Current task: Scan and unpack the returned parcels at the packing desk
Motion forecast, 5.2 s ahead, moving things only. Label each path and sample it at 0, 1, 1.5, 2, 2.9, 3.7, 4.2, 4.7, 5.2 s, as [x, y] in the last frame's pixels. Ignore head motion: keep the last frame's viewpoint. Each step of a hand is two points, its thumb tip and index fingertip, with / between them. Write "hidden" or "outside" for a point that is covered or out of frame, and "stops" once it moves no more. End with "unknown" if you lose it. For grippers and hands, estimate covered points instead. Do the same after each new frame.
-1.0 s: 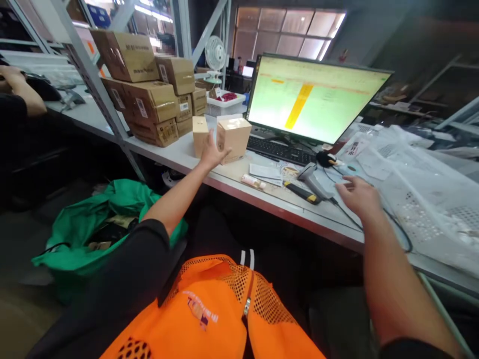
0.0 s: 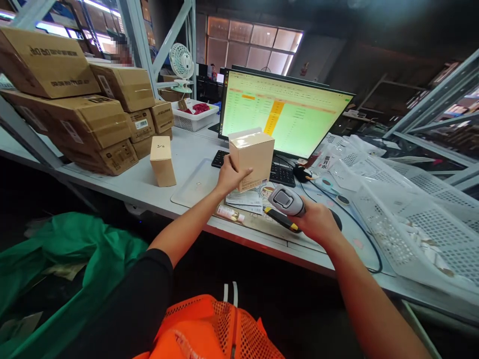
beige product box with open flap: [252, 160] [242, 160] [213, 162] stops
gray handheld barcode scanner: [288, 203] [284, 199] [283, 198] [264, 217] [264, 233] [263, 234] [264, 238] [271, 222] [285, 218]
left hand: [250, 169]/[235, 159] [240, 169]/[225, 160] [216, 176]/[193, 159] [262, 201]/[251, 189] [262, 214]/[253, 193] [258, 214]/[251, 194] [260, 217]/[250, 197] [277, 212]/[262, 200] [225, 186]/[221, 184]
right hand: [288, 213]/[292, 206] [286, 209]/[287, 203] [288, 210]/[287, 198] [286, 236]/[292, 213] [308, 258]/[308, 265] [307, 259]/[307, 264] [306, 258]/[307, 262] [283, 237]/[278, 216] [294, 236]/[290, 223]

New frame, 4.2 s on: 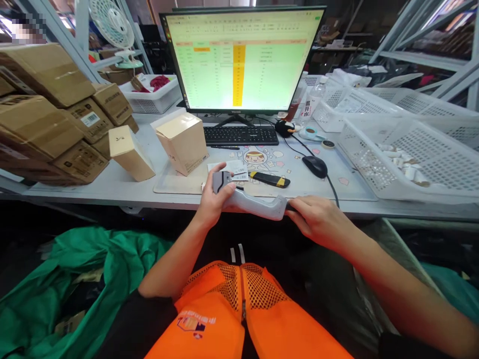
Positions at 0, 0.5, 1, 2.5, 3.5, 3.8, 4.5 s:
beige product box with open flap: [182, 142] [182, 142] [182, 142] [196, 137] [174, 154] [177, 151] [173, 133]
gray handheld barcode scanner: [247, 200] [248, 186] [264, 177] [259, 169] [256, 170] [250, 181] [271, 172]
left hand: [233, 182]/[224, 164] [247, 171]/[236, 165] [190, 160]/[191, 160] [192, 151]/[188, 142] [203, 172]/[188, 165] [198, 174]/[185, 164] [187, 150]/[166, 150]
right hand: [286, 207]/[289, 211] [266, 194]/[257, 176] [276, 191]/[271, 179] [271, 181]/[263, 174] [266, 186]/[262, 177] [264, 192]/[259, 185] [279, 184]/[280, 178]

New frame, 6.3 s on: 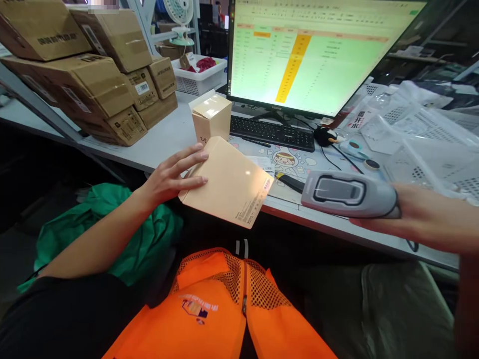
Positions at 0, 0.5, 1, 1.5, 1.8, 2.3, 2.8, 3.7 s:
beige product box with open flap: [212, 117] [212, 117] [212, 117] [212, 117] [212, 117] [212, 117] [216, 111] [224, 106]
slim sealed beige product box: [228, 183] [224, 183] [221, 184] [226, 187] [222, 191] [179, 187] [154, 157] [170, 137]
gray handheld barcode scanner: [350, 194] [343, 189] [319, 169] [319, 167] [325, 173] stops
left hand: [197, 184]/[206, 184] [193, 180]/[202, 181] [188, 180]/[195, 180] [193, 185]/[197, 180] [187, 185]/[186, 178] [142, 167]/[133, 150] [151, 156]/[131, 144] [217, 112]/[205, 106]
right hand: [348, 221]/[342, 210] [342, 209]/[336, 198] [316, 178]/[324, 172] [318, 170]/[329, 157] [298, 142]/[304, 125] [208, 161]/[198, 163] [222, 106]/[218, 88] [245, 113]/[257, 86]

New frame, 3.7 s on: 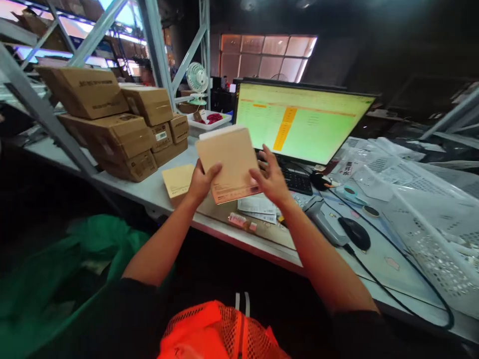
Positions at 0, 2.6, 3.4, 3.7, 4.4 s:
beige product box with open flap: [229, 165] [252, 186] hidden hidden [240, 179]
slim sealed beige product box: [178, 183] [186, 184] [189, 178] stops
left hand: [222, 166]/[212, 158] [188, 189]/[168, 174] [187, 198]/[164, 176] stops
right hand: [246, 168]/[255, 146] [273, 200]/[272, 177] unknown

